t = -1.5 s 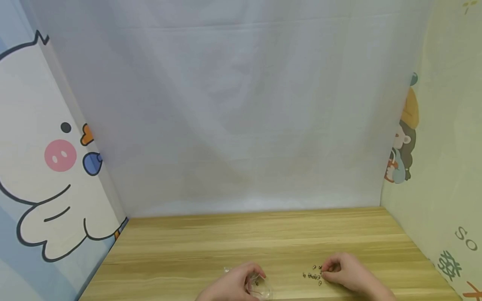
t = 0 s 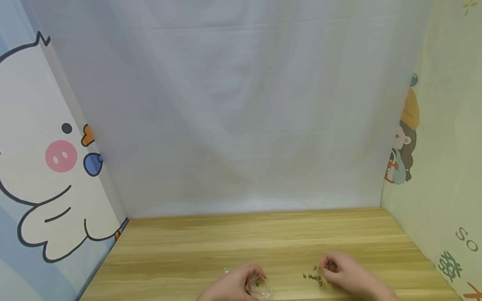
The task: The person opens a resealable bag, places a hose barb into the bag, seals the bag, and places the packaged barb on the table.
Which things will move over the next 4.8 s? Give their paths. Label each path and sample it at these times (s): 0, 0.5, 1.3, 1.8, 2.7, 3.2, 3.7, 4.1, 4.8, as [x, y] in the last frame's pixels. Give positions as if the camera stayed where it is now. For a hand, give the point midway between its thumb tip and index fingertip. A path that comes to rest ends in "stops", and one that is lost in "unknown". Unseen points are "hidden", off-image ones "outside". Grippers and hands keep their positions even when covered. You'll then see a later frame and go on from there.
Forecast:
small metal hose barb: [321, 268] [298, 274] [268, 284] [262, 286] [260, 285] hidden hidden hidden hidden
right hand: [314, 264] [293, 269] [263, 279] [261, 280] [258, 278] [259, 276] [266, 271] [284, 260] [308, 258]

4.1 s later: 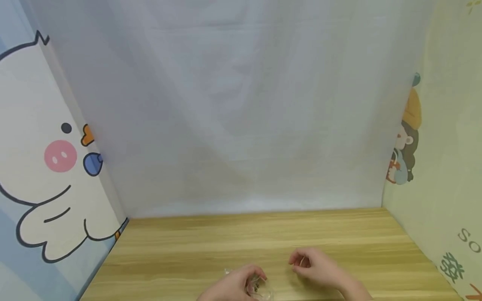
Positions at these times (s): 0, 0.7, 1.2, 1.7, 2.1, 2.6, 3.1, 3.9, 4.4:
right hand: [285, 261] [308, 258] [314, 261] [313, 263] [314, 264] [315, 264] [315, 262] [316, 257] [314, 257]

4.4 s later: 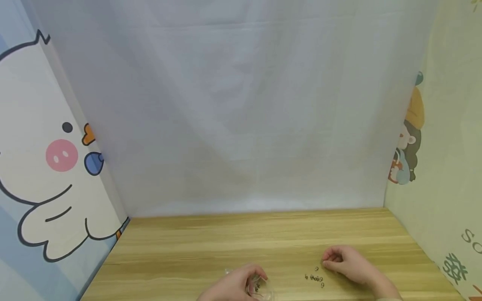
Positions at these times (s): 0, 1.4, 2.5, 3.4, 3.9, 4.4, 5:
small metal hose barb: [322, 262] [296, 271] [268, 287] [261, 287] stops
right hand: [315, 257] [291, 266] [263, 283] [257, 282] stops

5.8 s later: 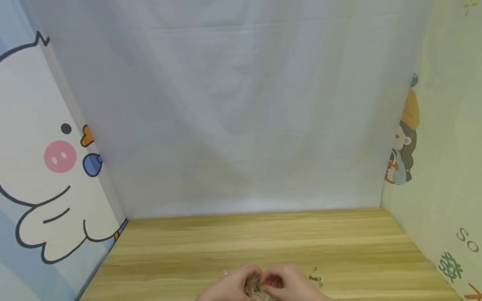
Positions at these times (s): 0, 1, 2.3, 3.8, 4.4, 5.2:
right hand: [257, 279] [277, 261] [305, 258] [307, 264] [307, 261] [307, 258]

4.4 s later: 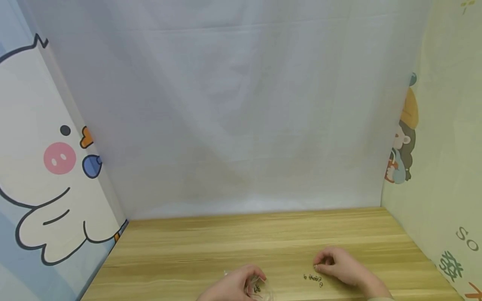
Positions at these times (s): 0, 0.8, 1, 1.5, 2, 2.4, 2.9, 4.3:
small metal hose barb: [315, 267] [314, 264] [313, 263] [308, 263] [293, 270] [282, 274] [272, 283] [263, 288]
right hand: [307, 260] [307, 258] [307, 258] [301, 259] [287, 265] [277, 269] [267, 278] [258, 283]

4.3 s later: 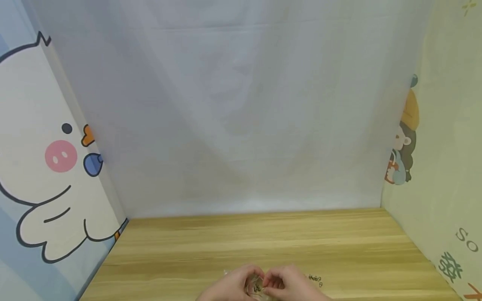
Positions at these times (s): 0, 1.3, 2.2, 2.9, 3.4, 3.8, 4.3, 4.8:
right hand: [259, 283] [259, 279] [298, 261] [314, 276] stops

